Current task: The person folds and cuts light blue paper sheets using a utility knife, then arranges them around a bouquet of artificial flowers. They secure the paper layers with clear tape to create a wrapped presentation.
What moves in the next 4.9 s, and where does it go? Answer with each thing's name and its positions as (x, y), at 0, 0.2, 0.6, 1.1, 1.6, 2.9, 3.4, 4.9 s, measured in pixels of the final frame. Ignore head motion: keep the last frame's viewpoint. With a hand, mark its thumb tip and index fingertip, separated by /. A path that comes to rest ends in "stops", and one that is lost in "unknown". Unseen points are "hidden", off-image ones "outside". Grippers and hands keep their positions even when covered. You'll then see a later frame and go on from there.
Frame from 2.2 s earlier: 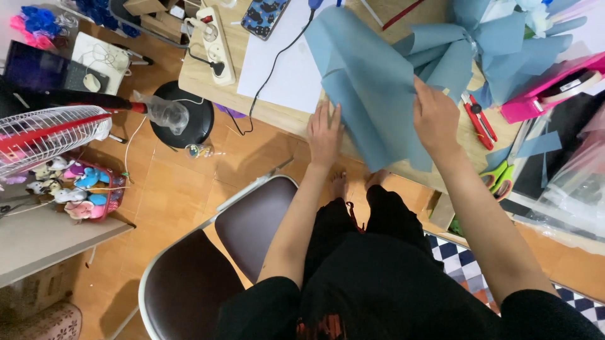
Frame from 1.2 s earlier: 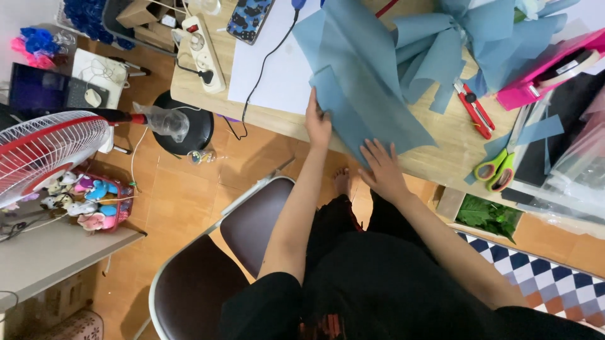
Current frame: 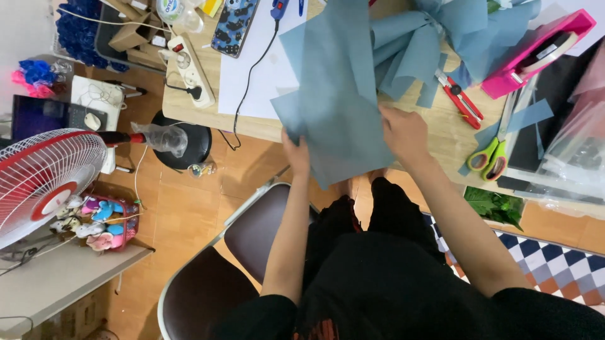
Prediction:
large light blue paper sheet: (336, 94) (356, 97) (418, 126) (331, 90) (301, 113) (294, 102) (293, 100) (288, 105)
left hand: (302, 137)/(285, 125) (317, 131)/(301, 119) (348, 138)/(269, 112) (286, 126)/(279, 110) (274, 150)/(249, 146) (342, 85)/(326, 63) (339, 86)/(322, 64) (336, 100)/(321, 65)
right hand: (386, 118)/(380, 110) (414, 118)/(397, 109) (473, 94)/(430, 109) (460, 71)/(495, 67) (375, 121)/(384, 115) (349, 134)/(345, 118) (352, 118)/(346, 104) (347, 95)/(343, 82)

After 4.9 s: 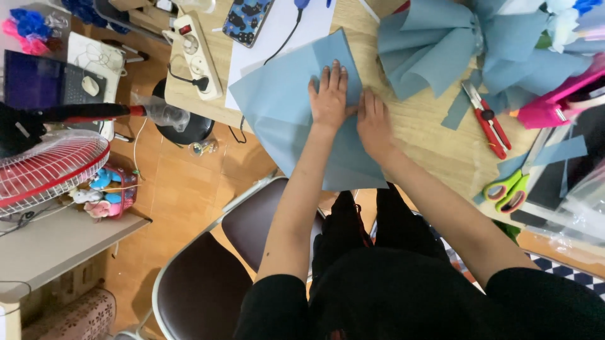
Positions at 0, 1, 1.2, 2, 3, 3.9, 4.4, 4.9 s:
red utility knife: (488, 121) (405, 182) (384, 173) (382, 164) (387, 161) stops
left hand: (355, 106)/(343, 68) (374, 100)/(345, 68) (376, 102)/(351, 68) (377, 100)/(357, 71) (371, 97)/(358, 69) (372, 101)/(359, 75) (377, 136)/(360, 76) (376, 137)/(360, 75)
right hand: (367, 107)/(365, 92) (401, 188)/(408, 163) (384, 186)/(387, 164) (381, 172)/(385, 154) (389, 174)/(389, 154) (386, 175)/(384, 155) (387, 172)/(387, 154) (389, 170)/(389, 151)

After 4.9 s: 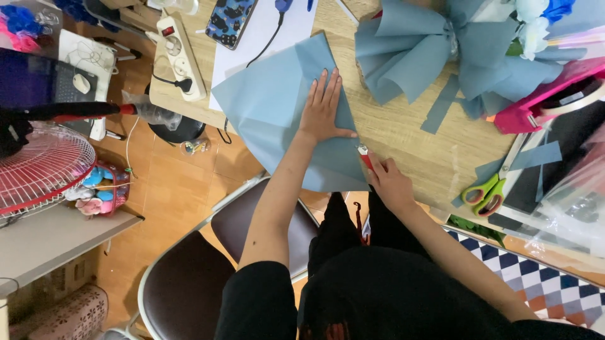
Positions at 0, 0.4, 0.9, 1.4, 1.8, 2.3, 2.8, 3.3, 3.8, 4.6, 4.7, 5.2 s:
red utility knife: (367, 161) (367, 148) (357, 115) (342, 86) (344, 90) (346, 89) (344, 86) (339, 73) (333, 60) (411, 132) (427, 132) (460, 140)
light blue paper strip: hidden hidden hidden hidden hidden hidden hidden hidden hidden (353, 94) (351, 86) (354, 118)
left hand: (358, 139)/(341, 78) (356, 139)/(340, 78) (355, 140)/(337, 78) (353, 141)/(333, 77) (354, 111)/(334, 73) (337, 80)/(327, 53) (338, 80)/(322, 49) (336, 81)/(322, 51) (336, 82)/(322, 51) (345, 66)/(346, 38) (341, 60)/(345, 34) (311, 119)/(341, 99)
right hand: (370, 172)/(369, 153) (370, 156)/(367, 139) (361, 124)/(357, 105) (348, 96)/(342, 75) (349, 101)/(344, 77) (350, 98)/(345, 77) (349, 97)/(344, 76) (343, 85)/(341, 64) (336, 74)/(335, 50) (410, 141)/(418, 125) (424, 140)/(433, 125) (410, 182)/(421, 155)

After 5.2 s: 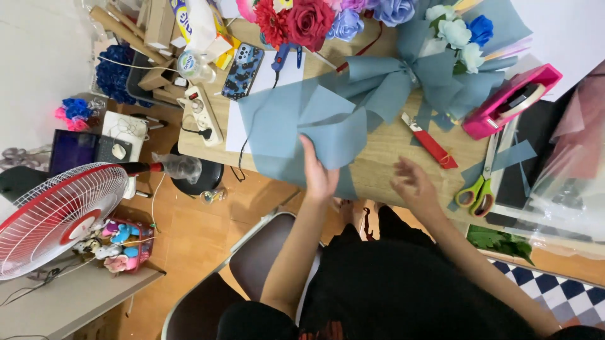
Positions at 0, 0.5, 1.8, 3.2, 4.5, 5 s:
flower bouquet wrapped in blue paper: (425, 68) (423, 65) (416, 90) (427, 88) (427, 82) (439, 79)
light blue paper strip: (334, 127) (521, 142) (523, 91) (476, 96) (460, 99) (470, 97)
left hand: (299, 129)/(323, 117) (429, 113)/(409, 90) (451, 133)/(441, 117) (456, 143)/(429, 119) (434, 137)/(422, 119) (443, 129)/(411, 114)
right hand: (395, 180)/(400, 157) (552, 135)/(565, 126) (545, 86)/(588, 58) (443, 160)/(478, 111) (487, 126)/(471, 129) (491, 125)/(477, 129)

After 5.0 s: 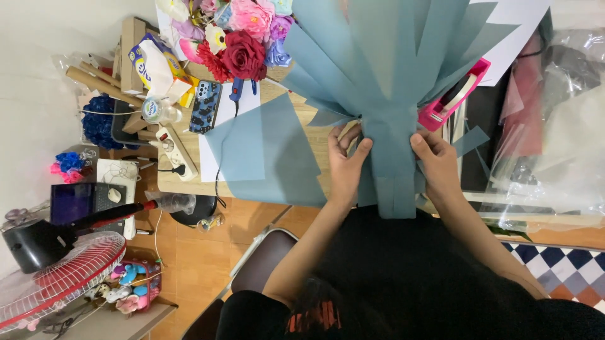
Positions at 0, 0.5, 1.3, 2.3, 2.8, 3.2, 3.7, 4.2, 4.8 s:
flower bouquet wrapped in blue paper: (383, 83) (366, 97) (369, 108) (363, 102) (359, 103) (354, 104) (354, 104) (349, 105) (347, 108)
light blue paper strip: (389, 104) (367, 124) (365, 125) (362, 119) (359, 118) (356, 114) (356, 113) (352, 112) (349, 116)
left hand: (369, 138)/(347, 126) (350, 144)/(346, 146) (350, 146)/(349, 146) (369, 151)/(349, 138) (376, 152)/(346, 140) (373, 152)/(345, 140) stops
right hand: (410, 128)/(404, 131) (382, 142)/(383, 146) (377, 145)/(382, 148) (376, 140)/(387, 141) (372, 137)/(377, 130) (352, 50)/(361, 44) (351, 56)/(361, 53) unknown

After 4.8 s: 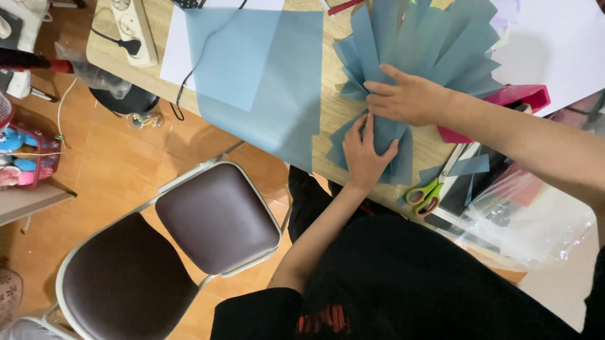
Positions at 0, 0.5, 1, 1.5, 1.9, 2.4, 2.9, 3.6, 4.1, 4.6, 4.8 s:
flower bouquet wrapped in blue paper: (397, 76) (404, 71) (407, 66) (418, 67) (414, 79) (445, 87) (460, 76) (464, 99) (486, 103) (472, 90) (460, 83)
light blue paper strip: (393, 87) (399, 80) (404, 76) (411, 82) (408, 96) (434, 103) (440, 90) (440, 108) (470, 119) (456, 106) (444, 104)
left hand: (397, 141)/(371, 115) (395, 140)/(367, 117) (396, 136)/(380, 113) (381, 136)/(369, 117) (371, 155)/(358, 133) (383, 150)/(379, 127) (394, 144)/(390, 108) (395, 156)/(392, 117) (415, 173)/(416, 130) (408, 170)/(410, 125) (390, 147)/(402, 122)
right hand: (398, 112)/(376, 106) (397, 110)/(373, 101) (401, 94)/(387, 94) (473, 52)/(502, 12) (466, 40)/(475, 35) (521, 44)/(532, 51) (439, 158)/(446, 139) (408, 147)/(420, 145) (424, 144)/(441, 137) (423, 135)/(438, 130) (420, 133)/(434, 126)

